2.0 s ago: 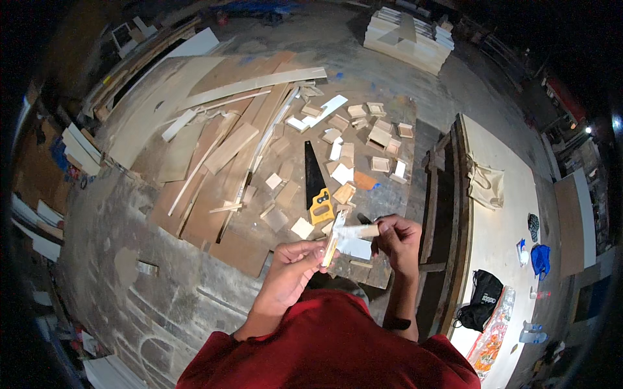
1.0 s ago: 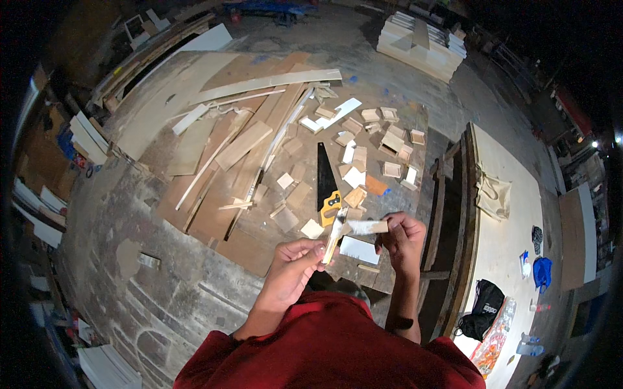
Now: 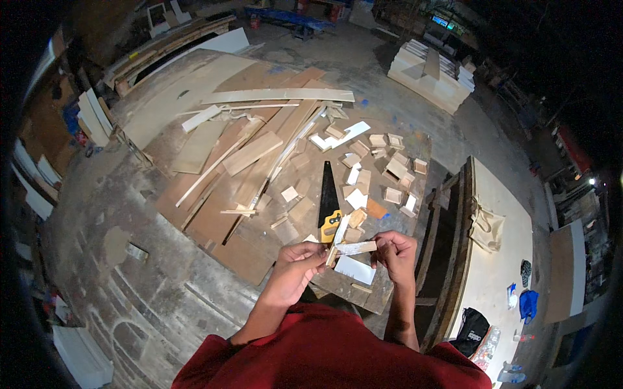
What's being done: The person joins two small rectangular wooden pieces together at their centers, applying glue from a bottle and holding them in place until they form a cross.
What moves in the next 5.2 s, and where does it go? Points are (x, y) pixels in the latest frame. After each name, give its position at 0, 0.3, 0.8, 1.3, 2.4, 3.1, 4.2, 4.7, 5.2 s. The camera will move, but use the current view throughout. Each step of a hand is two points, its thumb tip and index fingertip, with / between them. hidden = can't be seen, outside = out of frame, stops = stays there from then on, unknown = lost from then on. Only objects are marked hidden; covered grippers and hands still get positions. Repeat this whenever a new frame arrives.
small wooden strip with glued face: (337, 241) (347, 238) (375, 230) (390, 235) (412, 222) (408, 217) (409, 220) (412, 222) (413, 225)
flat wooden glue spreader: (356, 248) (363, 240) (389, 241) (417, 225) (419, 232) (416, 236) (417, 235) (428, 227) (425, 221)
left hand: (323, 255)/(327, 253) (332, 250)/(338, 245) (360, 243)/(365, 239) (379, 244)/(382, 240) (401, 231)/(404, 231) (398, 234)/(399, 225) (400, 234)/(400, 227) (402, 236)/(404, 228) (402, 238)/(404, 231)
right hand: (383, 236)/(374, 240) (389, 233)/(381, 237) (411, 234)/(404, 240) (436, 238)/(432, 231) (430, 245)/(433, 237) (433, 239)/(428, 236) (435, 240)/(432, 237) (443, 234)/(439, 231) (443, 224)/(437, 230)

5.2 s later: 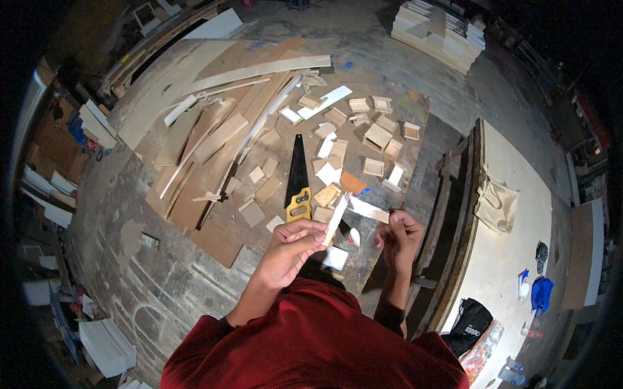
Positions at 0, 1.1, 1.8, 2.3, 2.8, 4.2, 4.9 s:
small wooden strip with glued face: (336, 220) (337, 216) (330, 223) (306, 217) (297, 214) (317, 252) (316, 266)
flat wooden glue spreader: (369, 210) (349, 235) (344, 244) (353, 228) (348, 231) (349, 249) (338, 263)
left hand: (317, 237)/(323, 227) (316, 237)/(322, 227) (318, 242)/(329, 228) (308, 233)/(310, 215) (302, 227)/(302, 208) (321, 257)/(321, 242) (318, 267)/(320, 255)
right hand: (395, 215)/(388, 222) (375, 227)/(369, 231) (369, 232)/(363, 238) (378, 235)/(371, 230) (373, 240)/(373, 229) (367, 241)/(365, 246) (352, 258)/(353, 258)

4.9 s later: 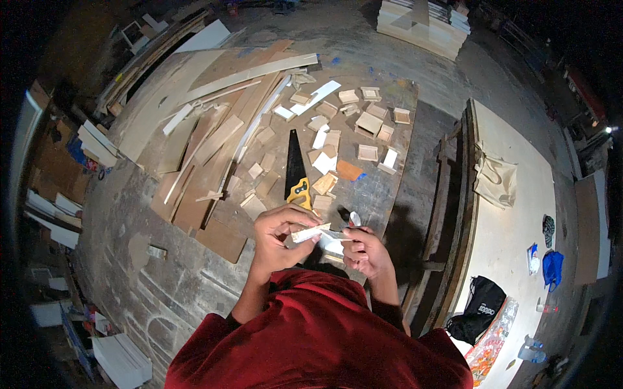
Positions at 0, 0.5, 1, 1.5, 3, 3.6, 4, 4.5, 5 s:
small wooden strip with glued face: (311, 233) (296, 222) (265, 214) (258, 212) (273, 211) (281, 205) (278, 202) (272, 202) (260, 213)
flat wooden glue spreader: (336, 236) (332, 225) (347, 223) (357, 222) (315, 228) (324, 228) (321, 229) (325, 221) (306, 228)
left hand: (314, 236)/(314, 221) (298, 227)/(293, 214) (265, 226)/(262, 214) (257, 222)/(257, 212) (274, 227)/(276, 202) (281, 220)/(285, 194) (278, 214)/(283, 191) (272, 215)/(274, 193) (263, 228)/(262, 206)
right hand: (349, 230)/(350, 231) (347, 225)/(346, 229) (377, 223)/(376, 220) (364, 223)/(365, 223) (345, 237)/(344, 230) (355, 248)/(355, 237) (357, 247)/(356, 243) (351, 238)/(350, 231) (340, 232)/(335, 226)

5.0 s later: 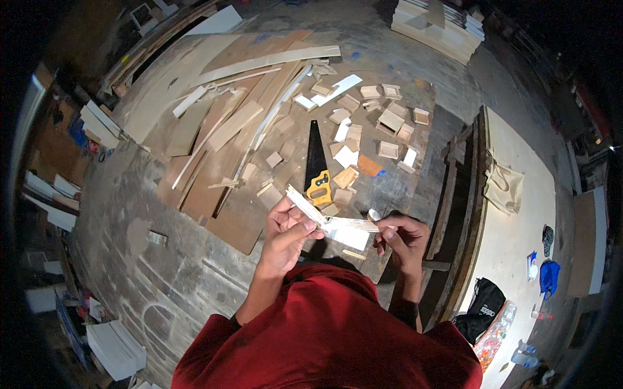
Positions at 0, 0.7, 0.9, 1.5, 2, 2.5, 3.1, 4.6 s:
small wooden strip with glued face: (307, 207) (290, 224) (293, 228) (305, 220) (295, 202) (276, 166) (261, 158) (226, 165)
flat wooden glue spreader: (352, 225) (340, 227) (346, 227) (354, 224) (349, 207) (317, 186) (341, 185) (374, 240)
left hand: (311, 223)/(309, 200) (298, 240)/(291, 216) (300, 241)/(293, 219) (311, 232)/(305, 209) (298, 213)/(294, 192) (281, 179)/(281, 164) (257, 165)/(263, 155) (221, 172)/(227, 159)
right hand: (388, 229)/(382, 224) (374, 225)/(366, 221) (378, 226)/(371, 222) (387, 222)/(381, 218) (380, 208)/(372, 203) (349, 190)/(344, 185) (363, 192)/(361, 191) (370, 255)/(376, 252)

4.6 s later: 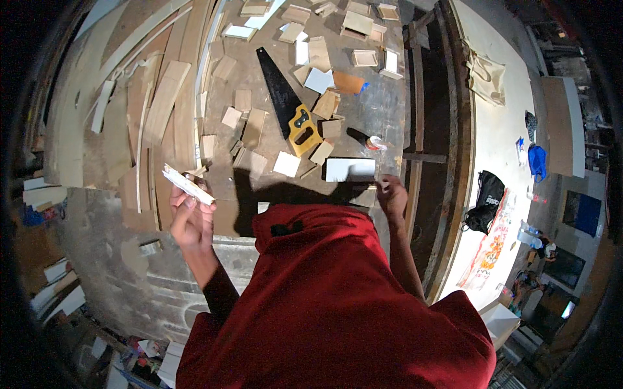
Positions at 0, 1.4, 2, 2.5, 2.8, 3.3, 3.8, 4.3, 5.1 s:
small wooden strip with glued face: (188, 185) (292, 218) (324, 220) (337, 228) (344, 230) (349, 225) (327, 209) (280, 201) (305, 233)
plain rectangular wooden strip: (363, 188) (314, 211) (332, 218) (342, 227) (349, 227) (354, 226) (335, 205) (288, 196) (313, 229)
left hand: (188, 200)/(184, 175) (288, 236)/(286, 215) (319, 240)/(318, 219) (332, 246)/(335, 227) (338, 246)/(344, 229) (343, 243)/(344, 231) (325, 224)/(322, 213) (278, 216)/(273, 204) (309, 235)/(311, 222)
right hand: (381, 184)/(386, 178) (317, 212)/(309, 200) (336, 220)/(328, 203) (345, 227)/(339, 198) (351, 226)/(346, 197) (355, 223)/(347, 219) (359, 213)/(362, 197) (388, 287)/(387, 269) (335, 220)/(328, 210)

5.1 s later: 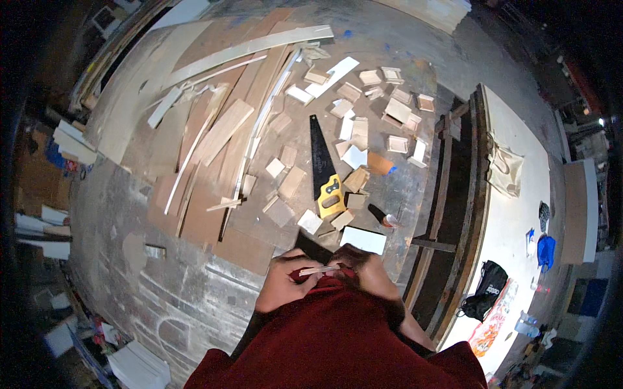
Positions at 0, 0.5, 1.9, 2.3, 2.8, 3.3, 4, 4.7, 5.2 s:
small wooden strip with glued face: (313, 271) (289, 240) (286, 261) (311, 266) (329, 267) (353, 279) (365, 283) (354, 266) (334, 245)
plain rectangular wooden strip: (321, 270) (295, 239) (291, 266) (323, 280) (336, 275) (358, 284) (369, 285) (361, 269) (341, 248)
thin wooden stick: (326, 234) hidden (331, 257) (347, 267) (357, 274) (366, 269) (381, 262) (371, 267) (356, 245)
left hand: (317, 274)/(322, 264) (287, 245)/(287, 239) (299, 273)/(297, 253) (310, 280)/(318, 257) (325, 261)/(325, 242) (346, 267)/(349, 256) (362, 273)/(366, 264) (349, 255)/(352, 247) (328, 232)/(334, 226)
right hand: (340, 270)/(337, 259) (342, 242)/(342, 235) (345, 250)/(347, 243) (358, 264)/(363, 257) (369, 266)/(371, 260) (385, 263)/(386, 259) (403, 260)/(403, 255) (387, 261)/(386, 257) (370, 247)/(371, 244)

